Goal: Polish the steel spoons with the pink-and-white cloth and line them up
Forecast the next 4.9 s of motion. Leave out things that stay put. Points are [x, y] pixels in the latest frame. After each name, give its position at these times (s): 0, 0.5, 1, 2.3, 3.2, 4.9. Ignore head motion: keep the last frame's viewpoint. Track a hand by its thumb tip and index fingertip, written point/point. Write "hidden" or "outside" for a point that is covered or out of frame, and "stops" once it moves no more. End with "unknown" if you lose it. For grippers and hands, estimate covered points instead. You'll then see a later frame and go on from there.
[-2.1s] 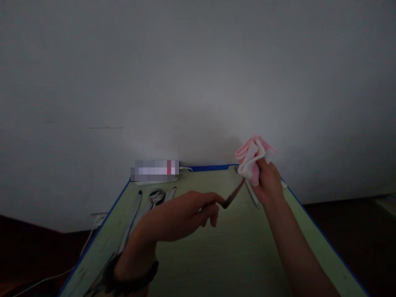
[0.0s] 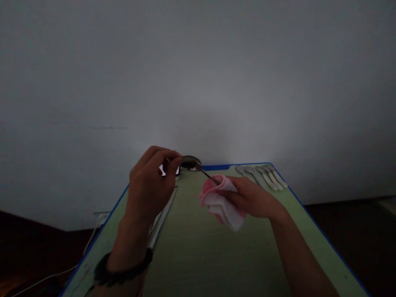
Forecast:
pink-and-white cloth: [222, 203] [230, 215] [236, 207] [232, 210] [237, 200] [215, 215]
long steel spoon: [213, 181] [222, 194] [213, 191] [216, 192] [221, 188] hidden
left hand: [181, 160]/[182, 162] [203, 187]/[196, 203] [190, 181]/[186, 195] [200, 178]/[190, 199] [204, 198]/[207, 180] [202, 200]/[201, 204]
right hand: [222, 193]/[211, 191] [224, 205]/[217, 206] [231, 201]/[221, 197] [231, 204]/[225, 199] [236, 197]/[230, 191] [215, 205]/[216, 204]

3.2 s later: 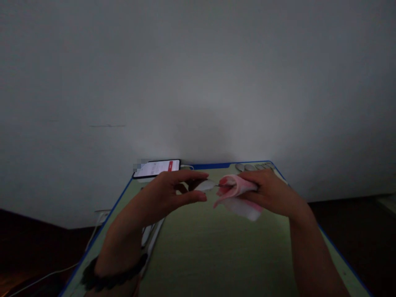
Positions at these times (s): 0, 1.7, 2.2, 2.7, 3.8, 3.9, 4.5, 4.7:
pink-and-white cloth: [238, 198] [216, 213] [209, 210] [211, 211] [215, 210] stops
long steel spoon: [222, 186] hidden hidden hidden [219, 199] stops
left hand: [204, 196]/[207, 178] [202, 198]/[201, 202] [203, 200]/[203, 195] unknown
right hand: [236, 194]/[230, 188] [215, 203]/[216, 202] [212, 204]/[211, 200] [217, 203]/[216, 199] [214, 196]/[211, 202] stops

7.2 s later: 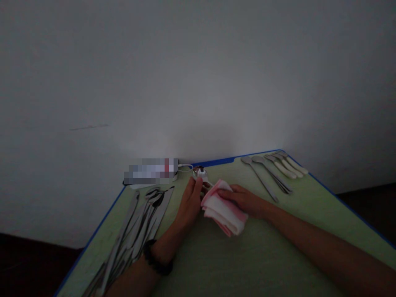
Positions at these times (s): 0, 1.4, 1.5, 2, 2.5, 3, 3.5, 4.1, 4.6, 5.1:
pink-and-white cloth: [224, 209] [223, 213] [223, 214] [223, 217] [228, 211] [225, 215] [223, 215] [222, 213] [217, 209] [227, 171]
long steel spoon: [215, 190] [216, 193] [215, 193] [223, 202] [217, 191] [221, 194] [216, 194] [210, 187] [198, 185] [200, 189]
left hand: [203, 179]/[205, 181] [202, 177]/[204, 169] [201, 177]/[202, 167] [212, 183]/[214, 173] [202, 178]/[205, 172] [203, 178]/[207, 173] [199, 176]/[205, 180] [205, 180]/[206, 186] [195, 175]/[197, 183] [201, 181]/[207, 186]
right hand: [218, 193]/[217, 201] [218, 199]/[217, 205] [218, 198]/[218, 205] [220, 191]/[218, 202] [218, 192]/[221, 205] [218, 193]/[220, 204] [217, 195]/[219, 206] [216, 194]/[217, 205] [219, 185]/[216, 196] [238, 168]/[226, 165]

